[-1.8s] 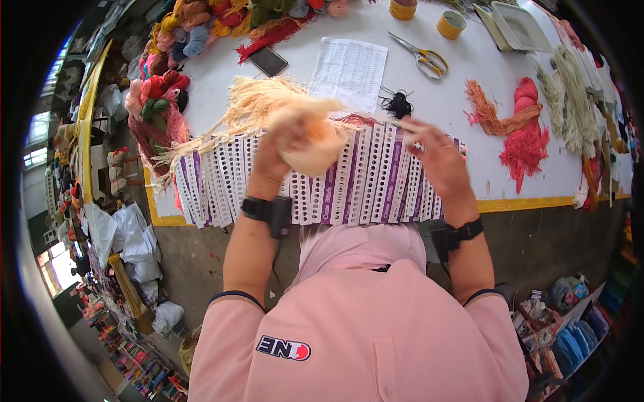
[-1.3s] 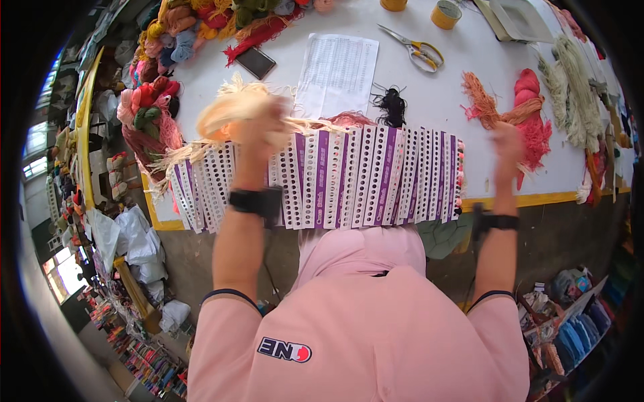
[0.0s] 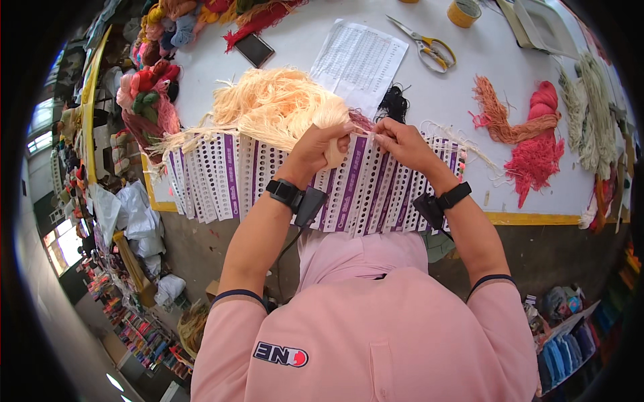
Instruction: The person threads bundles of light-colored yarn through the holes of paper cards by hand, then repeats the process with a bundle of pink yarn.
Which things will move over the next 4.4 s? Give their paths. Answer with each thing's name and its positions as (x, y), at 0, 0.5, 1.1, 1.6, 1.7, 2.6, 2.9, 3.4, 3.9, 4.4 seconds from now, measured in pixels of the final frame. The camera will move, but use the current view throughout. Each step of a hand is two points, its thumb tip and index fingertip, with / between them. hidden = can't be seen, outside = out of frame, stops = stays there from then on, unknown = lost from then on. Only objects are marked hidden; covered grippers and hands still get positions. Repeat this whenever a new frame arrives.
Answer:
large bundle of pale peach yarn: (287, 109) (293, 115) (199, 101) (77, 149) (160, 154) (296, 112) (163, 116) (289, 143) stops
left hand: (349, 126)/(351, 122) (367, 150)/(370, 135) (107, 82)/(111, 69) unknown
right hand: (378, 139)/(377, 137) (378, 144)/(371, 146) (389, 147)/(387, 144) (375, 135)/(373, 125) (370, 130)/(368, 123) (378, 140)/(376, 137) (376, 180)/(369, 173) (373, 165)/(373, 162) (379, 168)/(374, 174) (386, 168)/(382, 171)

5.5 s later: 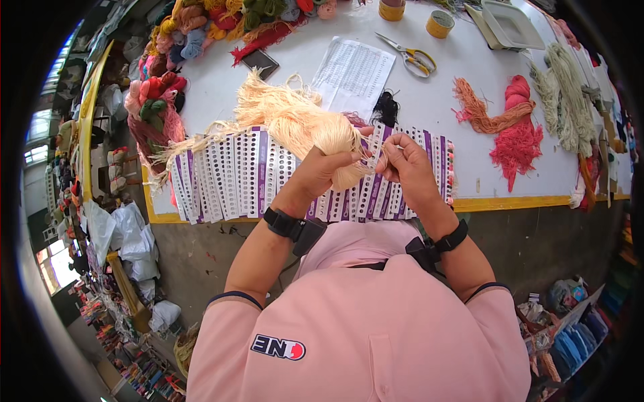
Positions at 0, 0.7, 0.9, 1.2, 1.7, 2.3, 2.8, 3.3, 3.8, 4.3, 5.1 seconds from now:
large bundle of pale peach yarn: (304, 125) (304, 126) (304, 125) (304, 124) (308, 123) (308, 122) (255, 117) (304, 113) (310, 110) (311, 109) (314, 107)
left hand: (357, 157)/(363, 129) (358, 158)/(364, 130) (361, 158)/(365, 129) (358, 153)/(365, 127) (372, 148)/(370, 122) (370, 148)/(370, 123) (178, 103)/(187, 89) (370, 125)/(370, 125) (380, 133)/(380, 132) (383, 130)/(382, 131) (372, 120)/(380, 126)
right hand: (388, 144)/(384, 149) (386, 148)/(381, 152) (373, 154)/(372, 155) (382, 151)/(379, 156) (387, 150)/(382, 158) (385, 149)/(380, 157) (529, 141)/(528, 139) (408, 127)/(407, 132) (388, 130)/(389, 128) (396, 133)/(393, 132) (395, 138)/(391, 131)

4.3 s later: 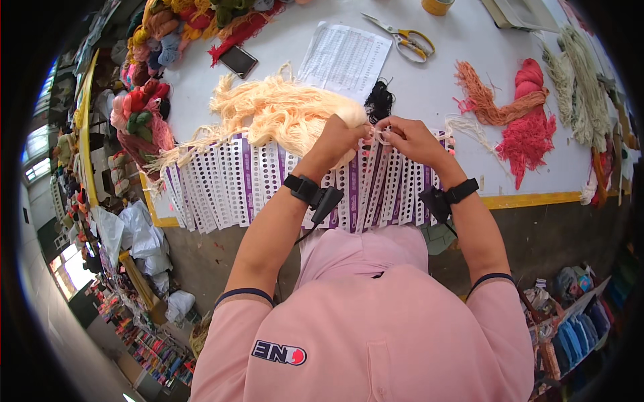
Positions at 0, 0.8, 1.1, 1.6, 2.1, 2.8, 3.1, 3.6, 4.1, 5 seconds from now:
large bundle of pale peach yarn: (290, 114) (288, 116) (295, 122) (218, 116) (281, 129) (289, 130) (290, 132) (290, 134) (293, 132) (305, 109)
left hand: (371, 131)/(371, 131) (356, 126)/(365, 131) (371, 162)/(373, 141) (166, 98)/(169, 90) (311, 123)/(338, 110) (320, 133)/(350, 121) (321, 137)/(353, 124) (322, 143)/(354, 129) (318, 136)/(349, 125) (377, 123)/(376, 123)
right hand: (386, 134)/(384, 132) (386, 140)/(380, 131) (381, 146)/(373, 124) (388, 138)/(386, 140) (369, 152)/(368, 147) (367, 153)/(363, 161) (368, 155)/(356, 156) (356, 166)/(351, 162) (364, 159)/(358, 160) (424, 130)/(423, 135)

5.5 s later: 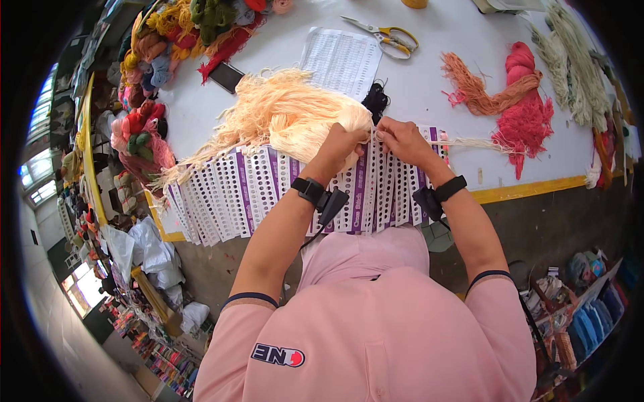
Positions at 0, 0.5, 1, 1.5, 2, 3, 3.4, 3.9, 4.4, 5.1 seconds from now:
large bundle of pale peach yarn: (299, 119) (300, 119) (299, 119) (301, 120) (243, 116) (277, 149) (274, 153) (271, 159) (276, 160) (281, 153)
left hand: (369, 135)/(371, 131) (372, 136)/(373, 133) (380, 135)/(378, 132) (375, 157)/(379, 140) (196, 101)/(202, 95) (307, 148)/(333, 127) (313, 165)/(325, 132) (308, 179)/(324, 137) (318, 184)/(332, 145) (342, 179)/(337, 143)
right hand: (381, 133)/(382, 134) (388, 133)/(384, 135) (388, 134)/(384, 137) (386, 144)/(378, 124) (401, 141)/(397, 144) (337, 159)/(335, 162) (358, 165)/(352, 172) (360, 169)/(354, 180) (334, 180)/(333, 179) (356, 184)/(353, 186)

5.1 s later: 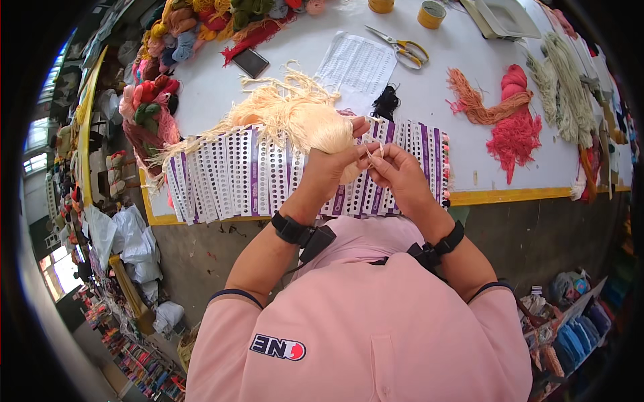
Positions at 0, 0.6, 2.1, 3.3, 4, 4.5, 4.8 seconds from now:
large bundle of pale peach yarn: (310, 121) (311, 123) (301, 122) (332, 100) (337, 98) (347, 98) (347, 102)
left hand: (366, 149)/(360, 121) (370, 150)/(361, 123) (292, 116)/(299, 94) (389, 127)/(388, 128) (389, 121)/(389, 122) (400, 135)/(402, 129) (400, 139)/(401, 130)
right hand: (374, 158)/(372, 160) (383, 156)/(373, 161) (415, 163)/(415, 169) (401, 127)/(401, 129) (407, 128)/(401, 125) (413, 130)/(407, 110) (409, 130)/(400, 121)

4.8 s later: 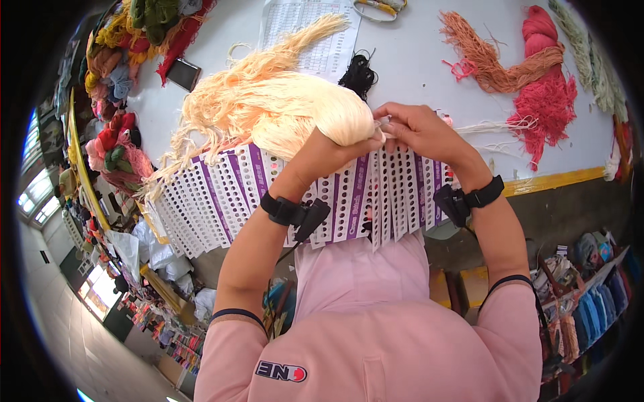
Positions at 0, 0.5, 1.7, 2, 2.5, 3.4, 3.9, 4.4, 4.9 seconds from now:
large bundle of pale peach yarn: (284, 109) (265, 110) (265, 114) (264, 115) (267, 114) (258, 123) (254, 126) (253, 126) (226, 109)
left hand: (373, 145)/(374, 129) (332, 134)/(335, 124) (350, 133)/(339, 132) (347, 135)/(347, 135) (344, 133)/(347, 135) (310, 128)/(346, 106) (294, 129)/(334, 106) (298, 134)/(334, 107) (127, 134)/(137, 112)
right hand: (388, 124)/(374, 109) (375, 128)/(377, 131) (385, 134)/(390, 135) (385, 132)/(390, 135) (388, 130)/(391, 133) (338, 155)/(337, 157) (353, 148)/(345, 150) (343, 152)/(336, 151) (553, 145)/(547, 140)

